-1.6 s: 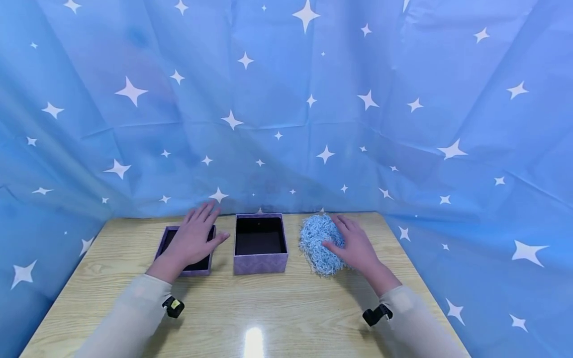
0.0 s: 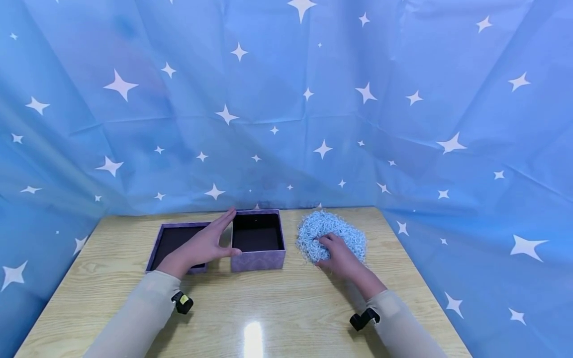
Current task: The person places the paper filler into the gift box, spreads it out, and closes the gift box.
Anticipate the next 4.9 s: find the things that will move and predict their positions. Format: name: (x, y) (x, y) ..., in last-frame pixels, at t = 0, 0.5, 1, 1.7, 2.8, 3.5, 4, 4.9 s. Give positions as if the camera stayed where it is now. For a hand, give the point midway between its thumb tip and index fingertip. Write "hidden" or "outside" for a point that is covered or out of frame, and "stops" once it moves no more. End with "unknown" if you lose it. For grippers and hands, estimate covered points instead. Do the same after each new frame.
light blue shredded paper filler: (329, 234) (324, 233) (321, 231) (317, 230) (290, 226) (277, 225) (272, 232) (280, 233)
right hand: (322, 252) (328, 241) (335, 227) (329, 217) (294, 209) (265, 217) (261, 228) (297, 216)

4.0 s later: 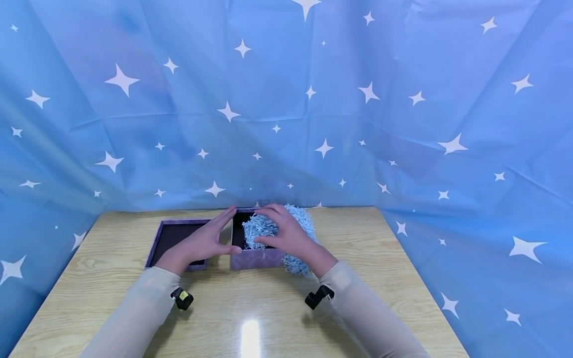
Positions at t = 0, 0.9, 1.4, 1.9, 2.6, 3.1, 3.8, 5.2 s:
right hand: (262, 226) (298, 215) (287, 218) (286, 211) (263, 220) (279, 214) (300, 243) (287, 214)

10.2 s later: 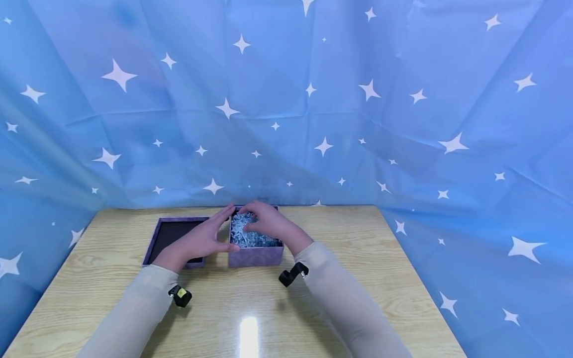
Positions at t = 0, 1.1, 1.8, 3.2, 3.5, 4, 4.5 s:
right hand: (247, 223) (260, 230) (254, 230) (255, 233) (251, 228) (246, 235) (243, 232)

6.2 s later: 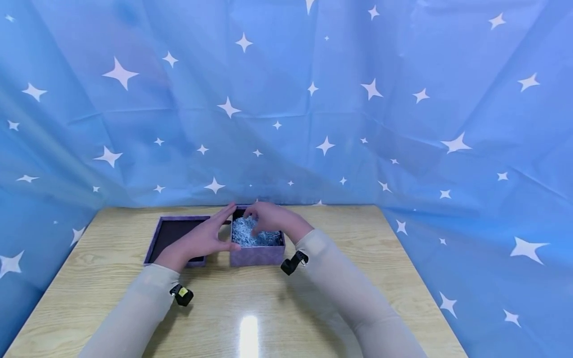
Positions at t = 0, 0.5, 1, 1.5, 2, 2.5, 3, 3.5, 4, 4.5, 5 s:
light blue shredded paper filler: (254, 234) (248, 233) (243, 235) (248, 232) (249, 232) (250, 233) (247, 235) (252, 241) (255, 236) stops
right hand: (253, 229) (246, 230) (245, 239) (254, 231) (262, 237) (257, 234) (247, 231) (244, 237) (247, 227) (260, 220) (261, 222)

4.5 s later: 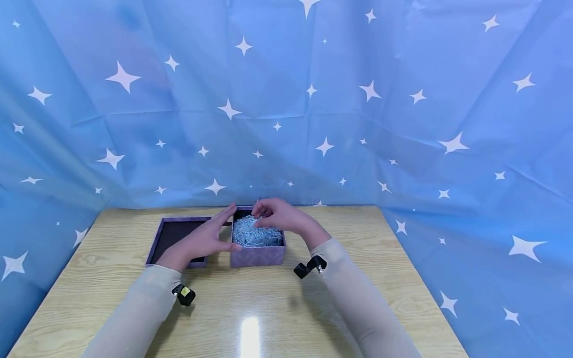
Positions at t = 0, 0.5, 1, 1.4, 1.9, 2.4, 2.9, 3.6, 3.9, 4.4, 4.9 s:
purple gift box lid: (179, 242) (179, 242) (179, 242) (179, 242) (179, 242) (180, 242) (180, 241) (179, 243) (177, 241) (173, 234) (178, 226)
right hand: (260, 221) (261, 223) (237, 227) (211, 237) (201, 247) (204, 251) (204, 248) (204, 245) (202, 244) (198, 238) (204, 229)

